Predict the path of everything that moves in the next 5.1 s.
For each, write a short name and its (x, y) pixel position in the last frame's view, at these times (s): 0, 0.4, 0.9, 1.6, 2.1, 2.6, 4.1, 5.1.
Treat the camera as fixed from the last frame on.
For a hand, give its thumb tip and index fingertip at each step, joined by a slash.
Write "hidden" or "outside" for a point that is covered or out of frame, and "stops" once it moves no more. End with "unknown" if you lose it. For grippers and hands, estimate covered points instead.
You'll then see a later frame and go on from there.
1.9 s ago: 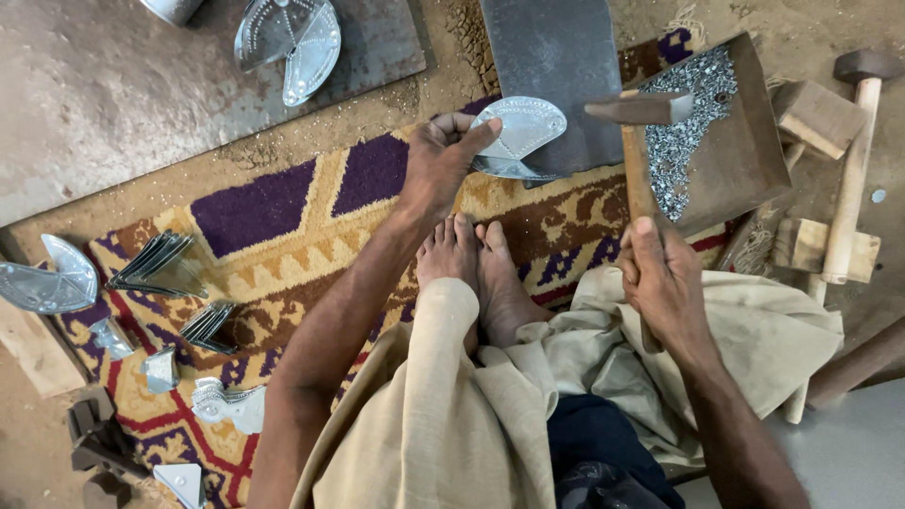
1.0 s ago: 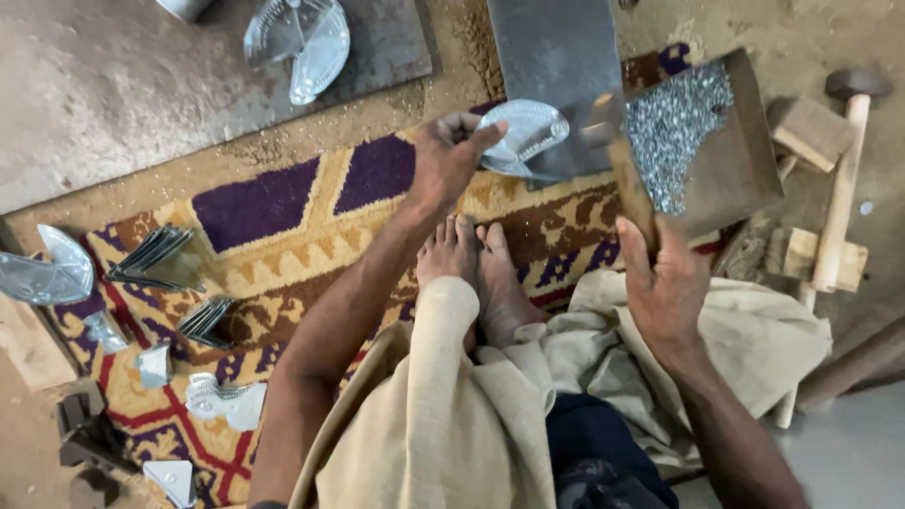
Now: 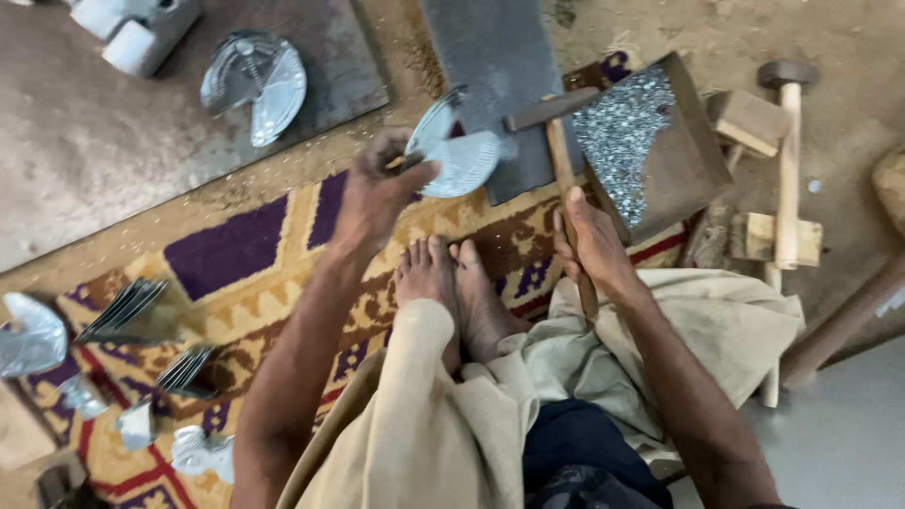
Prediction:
shiny embossed metal corner piece: (451, 148) (387, 165) (416, 154) (458, 148) (467, 146) (474, 144) (442, 166) (462, 192)
slim-headed hammer with wooden handle: (564, 177) (568, 175) (568, 175) (569, 171) (577, 194) (559, 186) (567, 181) (567, 181)
left hand: (433, 165)/(424, 149) (376, 142)/(385, 136) (405, 150)/(402, 145) (450, 145)/(443, 139) (461, 138)/(457, 126) (463, 135)/(456, 125) (415, 150)/(416, 156) (440, 169)/(439, 176)
right hand: (581, 190)/(568, 234) (602, 142)/(612, 143) (617, 159)/(668, 123) (557, 205)/(591, 184) (585, 233)/(581, 262) (571, 228)/(576, 239) (607, 152)/(619, 151) (542, 193)/(590, 157)

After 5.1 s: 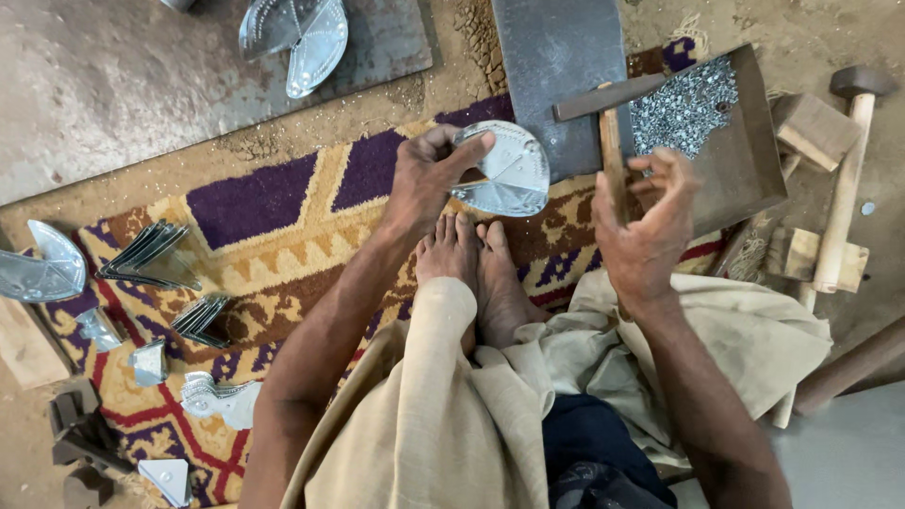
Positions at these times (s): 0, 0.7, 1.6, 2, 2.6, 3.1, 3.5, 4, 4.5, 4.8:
shiny embossed metal corner piece: (502, 170) (527, 157) (528, 155) (529, 154) (526, 150) (528, 151) (526, 151) (522, 192) (530, 211) (505, 211)
slim-headed hammer with wooden handle: (614, 167) (646, 207) (595, 192) (600, 187) (599, 185) (677, 185) (622, 187) (614, 172) stops
left hand: (483, 143)/(480, 150) (506, 136)/(502, 147) (510, 130)/(506, 141) (512, 133)/(506, 144) (510, 129)/(506, 137) (508, 129)/(501, 141) (510, 129)/(500, 142) (503, 155)/(500, 154) (517, 175)/(514, 175) (492, 178)/(492, 177)
right hand: (586, 180)/(647, 149) (650, 249)/(631, 271) (614, 232)/(613, 245) (618, 234)/(606, 250) (620, 226)/(620, 238) (669, 242)/(645, 262) (616, 226)/(610, 251) (631, 177)/(633, 171) (593, 186)/(576, 185) (628, 186)/(641, 175)

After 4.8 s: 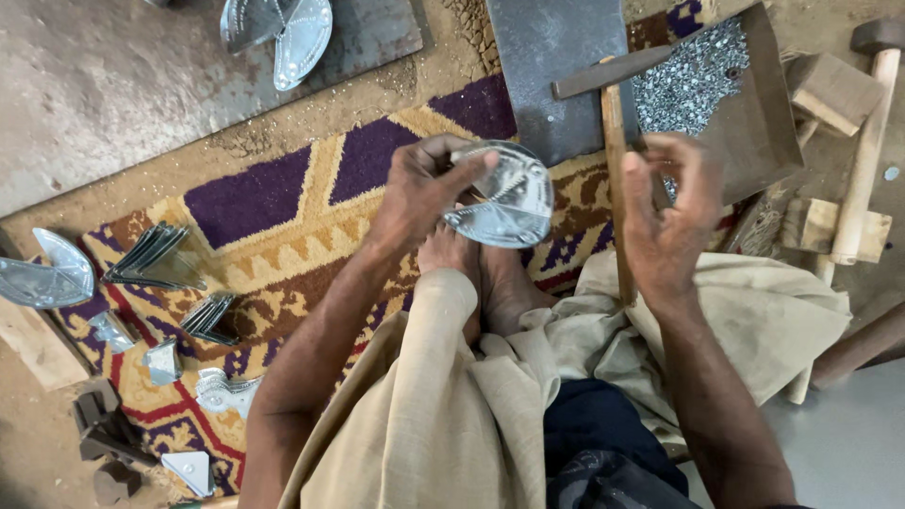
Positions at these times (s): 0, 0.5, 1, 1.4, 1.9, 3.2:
shiny embossed metal corner piece: (503, 194) (517, 147) (522, 135) stops
slim-headed hammer with wooden handle: (615, 148) (628, 152) (642, 170) (682, 165) (612, 170) (632, 171)
left hand: (488, 160)/(488, 160) (499, 122)/(493, 130) (505, 112)/(498, 124) (505, 108)/(500, 115) (506, 110)/(500, 118) (503, 126)/(497, 129)
right hand: (630, 161)/(644, 148) (625, 192)/(624, 232) (639, 228)/(633, 237) (669, 229)/(653, 236) (627, 216)/(636, 220) (617, 233)/(620, 233)

